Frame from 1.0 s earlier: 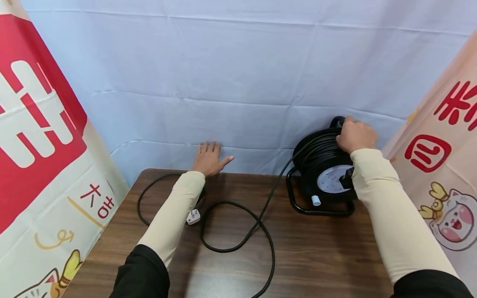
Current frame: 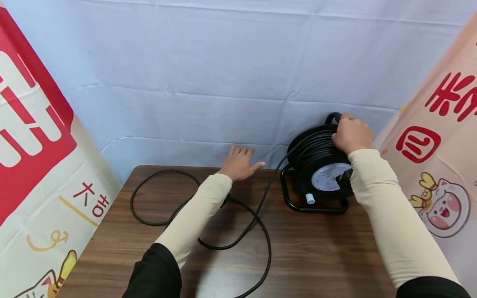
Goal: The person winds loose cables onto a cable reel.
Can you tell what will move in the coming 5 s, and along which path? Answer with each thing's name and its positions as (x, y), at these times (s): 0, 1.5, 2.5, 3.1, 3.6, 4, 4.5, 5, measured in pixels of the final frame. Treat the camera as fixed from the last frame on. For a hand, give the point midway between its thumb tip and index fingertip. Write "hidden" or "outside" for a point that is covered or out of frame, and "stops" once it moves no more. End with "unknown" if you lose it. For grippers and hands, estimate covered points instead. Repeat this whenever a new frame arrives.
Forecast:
black cable reel: (319, 165) (321, 167) (320, 177) (321, 183) (321, 187) (322, 192) (322, 198) (323, 204)
left hand: (264, 157) (272, 174) (265, 178) (264, 183) (261, 186) (259, 191) (257, 195) (255, 198)
right hand: (347, 126) (348, 127) (350, 133) (352, 138) (353, 143) (355, 147) (356, 152) (358, 156)

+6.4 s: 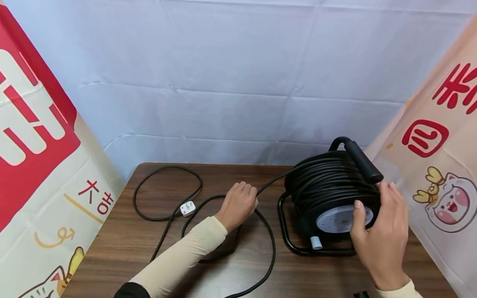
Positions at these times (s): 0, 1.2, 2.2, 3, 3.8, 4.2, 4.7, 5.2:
left hand: (259, 195) (258, 195) (258, 195) (264, 194) (269, 194) (271, 197) (271, 197) (267, 197)
right hand: (374, 191) (350, 225) (319, 240) (312, 236) (313, 224) (325, 215) (352, 205) (375, 202)

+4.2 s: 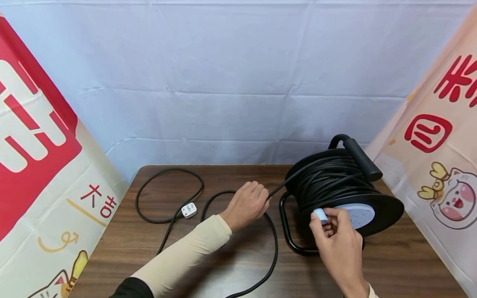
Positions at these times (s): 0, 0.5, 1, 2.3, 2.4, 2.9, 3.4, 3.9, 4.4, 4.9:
left hand: (271, 197) (271, 197) (267, 196) (268, 200) (266, 199) (264, 197) (266, 199) (268, 200) (270, 201) (261, 202)
right hand: (325, 214) (352, 203) (375, 199) (401, 209) (403, 211) (404, 218) (402, 223) (396, 230) (386, 235) (371, 238)

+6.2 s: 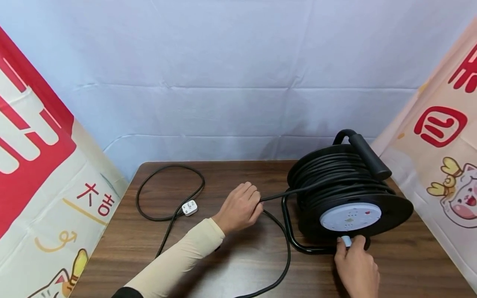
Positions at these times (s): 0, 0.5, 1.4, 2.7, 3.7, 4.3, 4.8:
left hand: (264, 202) (267, 200) (274, 196) (283, 197) (280, 193) (276, 191) (275, 192)
right hand: (352, 240) (344, 238) (329, 241) (313, 235) (311, 226) (317, 221) (325, 217)

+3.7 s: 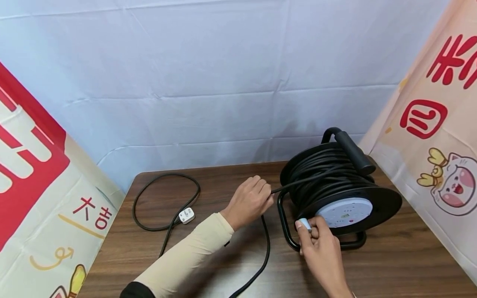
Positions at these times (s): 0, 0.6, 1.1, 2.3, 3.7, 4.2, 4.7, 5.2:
black cable with white plug: (216, 221) (213, 221) (209, 222) (206, 222) stops
left hand: (273, 193) (269, 192) (269, 193) (266, 198) (254, 197) stops
right hand: (305, 224) (309, 218) (317, 213) (343, 201) (372, 195) (381, 195) (388, 199) (394, 203)

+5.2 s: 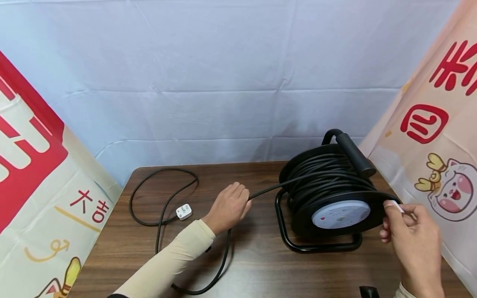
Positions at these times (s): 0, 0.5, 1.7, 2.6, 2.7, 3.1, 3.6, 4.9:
black cable with white plug: (201, 219) (201, 218) (195, 218) (182, 219) (182, 219) (181, 218) (183, 216) (188, 209)
left hand: (253, 199) (257, 199) (261, 202) (265, 206) (265, 207) (267, 209) (271, 212) (261, 218)
right hand: (393, 207) (397, 211) (390, 219) (381, 226) (380, 226) (375, 227) (363, 231) (335, 238)

